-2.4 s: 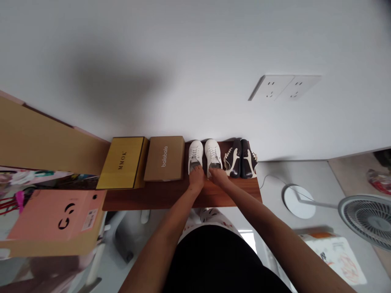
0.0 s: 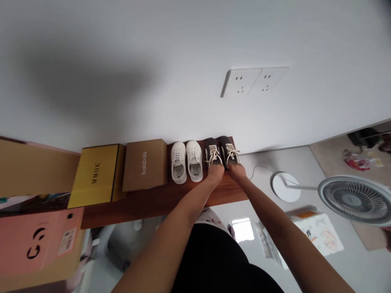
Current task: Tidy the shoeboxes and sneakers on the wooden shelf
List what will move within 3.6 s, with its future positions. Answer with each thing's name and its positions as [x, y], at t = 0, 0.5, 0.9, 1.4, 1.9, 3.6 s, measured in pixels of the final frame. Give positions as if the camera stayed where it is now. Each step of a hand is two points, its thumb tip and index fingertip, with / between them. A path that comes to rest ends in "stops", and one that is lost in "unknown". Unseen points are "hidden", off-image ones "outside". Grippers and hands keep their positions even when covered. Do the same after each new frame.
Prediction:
yellow shoebox: [97, 175] [97, 175] [97, 175] [65, 184] [104, 177] [96, 176]
right hand: [227, 171]/[228, 168] [225, 172]/[228, 165] [163, 200]/[165, 203] [147, 192]/[164, 188] [141, 200]/[140, 194] [199, 173]/[198, 175]

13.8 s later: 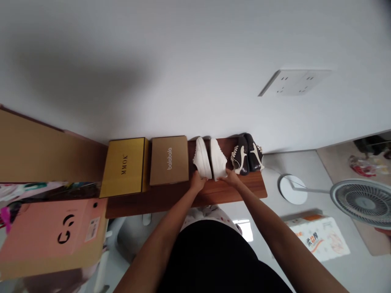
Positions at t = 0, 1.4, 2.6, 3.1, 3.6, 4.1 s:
yellow shoebox: [125, 166] [125, 166] [125, 166] [125, 166] [125, 166] [104, 170]
right hand: [218, 178]/[221, 174] [214, 174]/[215, 170] [247, 168]/[249, 167] [249, 169]/[250, 164] [193, 198]/[193, 200] [174, 183]/[189, 179]

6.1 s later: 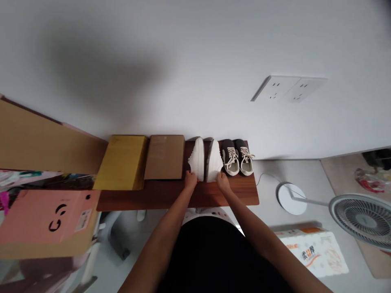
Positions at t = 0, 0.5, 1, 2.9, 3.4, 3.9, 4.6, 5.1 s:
yellow shoebox: [122, 162] [122, 162] [122, 162] [126, 164] [127, 164] [121, 167] [105, 163] [109, 164]
left hand: [194, 175]/[193, 171] [237, 174]/[238, 173] [235, 175]/[231, 172] [109, 164]/[115, 162] [107, 165]/[120, 167] [100, 173]/[108, 170] [100, 177]/[101, 166] [99, 172]/[107, 166]
right hand: [220, 174]/[217, 176] [243, 170]/[241, 168] [254, 166]/[249, 169] unknown

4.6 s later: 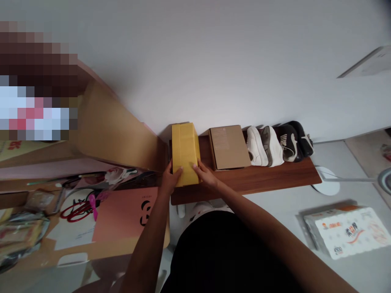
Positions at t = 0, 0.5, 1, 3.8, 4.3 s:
yellow shoebox: [186, 154] [189, 155] [195, 154] stops
left hand: [182, 168]/[174, 160] [178, 164]/[176, 160] [181, 167]/[184, 167] [223, 160]/[219, 157] [230, 161]/[218, 153]
right hand: [193, 166]/[195, 159] [199, 164]/[201, 157] [211, 163]/[209, 155] [243, 153]/[238, 152] [238, 159]/[231, 155]

